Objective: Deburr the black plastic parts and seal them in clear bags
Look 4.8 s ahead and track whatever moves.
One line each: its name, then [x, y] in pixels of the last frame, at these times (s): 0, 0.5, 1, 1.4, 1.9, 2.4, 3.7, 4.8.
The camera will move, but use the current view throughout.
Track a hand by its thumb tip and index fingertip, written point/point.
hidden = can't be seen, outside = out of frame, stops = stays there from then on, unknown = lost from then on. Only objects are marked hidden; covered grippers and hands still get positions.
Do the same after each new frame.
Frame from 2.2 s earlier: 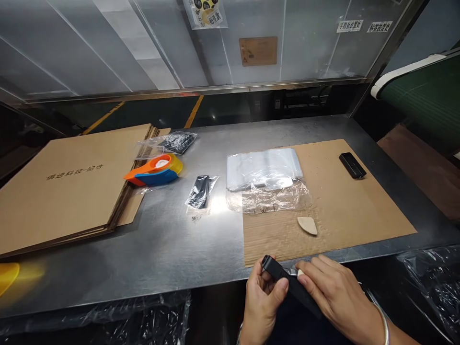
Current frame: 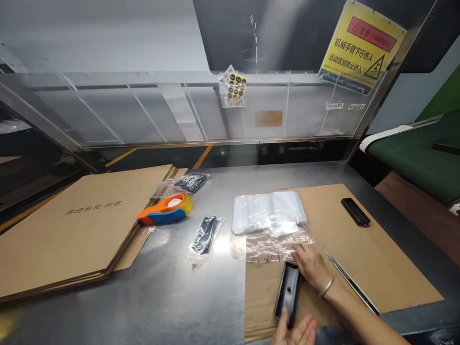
black plastic shell: [287, 292] [296, 289] [296, 289] [296, 289] [296, 289] [296, 289] [296, 289] [301, 335]
small clear plastic bag: hidden hidden [274, 223] [281, 240] [317, 293] [298, 321] [269, 286] [265, 290]
left hand: [287, 304]/[305, 310] [283, 249]/[284, 253] [273, 214]/[276, 213] [283, 233]/[287, 240] [293, 283]/[298, 286] [294, 299]/[284, 268] [250, 290]/[258, 277] [276, 316]/[282, 300]
right hand: [294, 254]/[293, 255] [283, 237]/[283, 230] [291, 244]/[286, 249] [304, 259]/[298, 264] [290, 325]/[283, 326] [321, 297]/[317, 276] [302, 295]/[299, 297] [314, 335]/outside

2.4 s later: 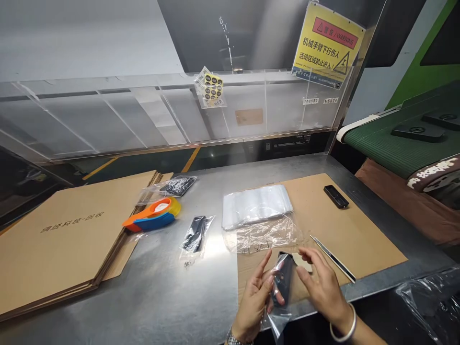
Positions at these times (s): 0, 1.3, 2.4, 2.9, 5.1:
black plastic shell: [283, 276] [283, 276] [288, 307] [274, 291] hidden
small clear plastic bag: [280, 292] [256, 268] [255, 274] [268, 285] hidden
left hand: [276, 275]/[270, 251] [238, 274]/[243, 261] [265, 295]/[271, 281] [269, 308]/[278, 293] unknown
right hand: [299, 269]/[297, 253] [285, 272]/[284, 274] [299, 304]/[297, 316] [285, 287]/[282, 291] [299, 260]/[291, 257]

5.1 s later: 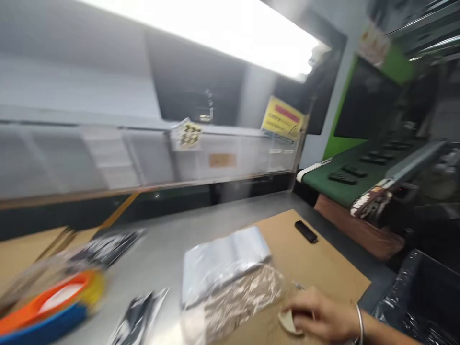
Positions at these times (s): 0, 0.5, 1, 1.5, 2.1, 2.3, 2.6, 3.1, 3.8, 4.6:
black plastic shell: [342, 178] [342, 176] [308, 261] outside outside outside outside outside outside outside
beige wedge-shaped pad: [289, 321] [289, 321] [289, 321] [287, 321] outside outside outside outside outside outside
right hand: [296, 316]/[285, 315] [348, 169]/[348, 167] [310, 291]/[303, 264] [295, 328]/[287, 314] outside outside outside outside outside outside

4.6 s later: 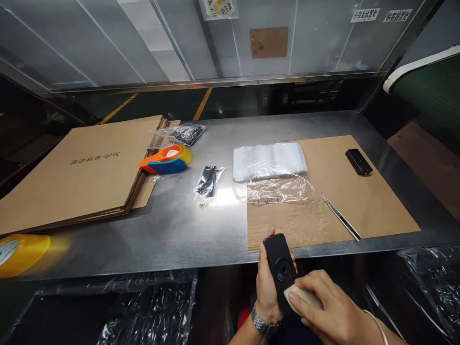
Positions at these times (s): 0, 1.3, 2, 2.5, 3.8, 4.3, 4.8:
black plastic shell: [282, 270] [286, 280] [300, 297] hidden [295, 285] [305, 294] [298, 292]
beige wedge-shaped pad: [303, 300] [315, 264] [321, 286] [310, 241] [313, 224] stops
left hand: [265, 244]/[272, 231] [268, 245]/[285, 231] [304, 316]/[303, 267] unknown
right hand: [308, 311]/[287, 296] [317, 273]/[306, 249] [331, 311]/[308, 278] [313, 247]/[303, 233] [304, 272]/[295, 251] [311, 279]/[296, 264] [310, 255]/[310, 259]

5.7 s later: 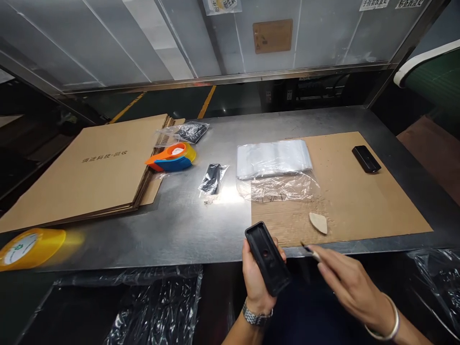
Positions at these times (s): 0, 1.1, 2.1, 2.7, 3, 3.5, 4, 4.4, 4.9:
black plastic shell: [267, 258] [251, 260] [237, 267] [233, 275] [235, 274] [241, 257] [249, 257] [250, 260] [253, 259]
metal utility knife: [313, 254] [289, 300] [286, 294] [280, 296] [282, 295] [297, 290] [295, 280] [296, 280] [299, 279]
left hand: [250, 237]/[271, 240] [226, 250]/[246, 226] [203, 283]/[224, 238] [200, 299]/[219, 245] [205, 294]/[221, 246] [213, 264]/[229, 234] [227, 247]/[244, 226] [225, 249]/[244, 226] [230, 246]/[249, 225]
right hand: [323, 269]/[310, 250] [291, 304]/[305, 324] [299, 301]/[287, 287] [305, 303]/[284, 286] [308, 301]/[286, 285] [305, 294]/[287, 271] [302, 285]/[292, 264] [301, 285]/[295, 267] [303, 281]/[297, 266]

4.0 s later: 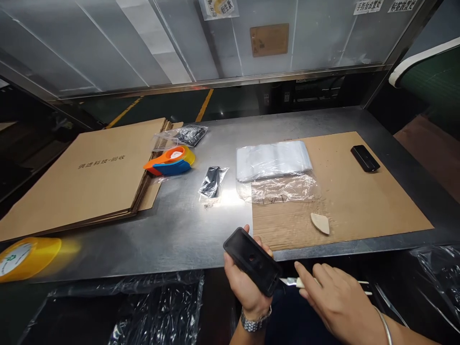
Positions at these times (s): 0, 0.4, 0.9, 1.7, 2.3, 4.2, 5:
black plastic shell: [252, 261] [254, 263] [256, 262] [260, 264] [291, 271] [292, 279] [289, 257]
metal utility knife: [300, 283] [301, 282] [304, 281] [301, 282] [297, 295] [312, 278] [350, 201]
left hand: [229, 250]/[246, 229] [228, 253]/[247, 228] [233, 249]/[251, 228] [235, 258]/[251, 231] [282, 242]/[300, 245] unknown
right hand: [307, 287]/[296, 266] [307, 287]/[299, 269] [309, 283]/[301, 268] [300, 285]/[309, 305] [295, 306]/[306, 305] [309, 305]/[297, 263] [352, 207]/[349, 198]

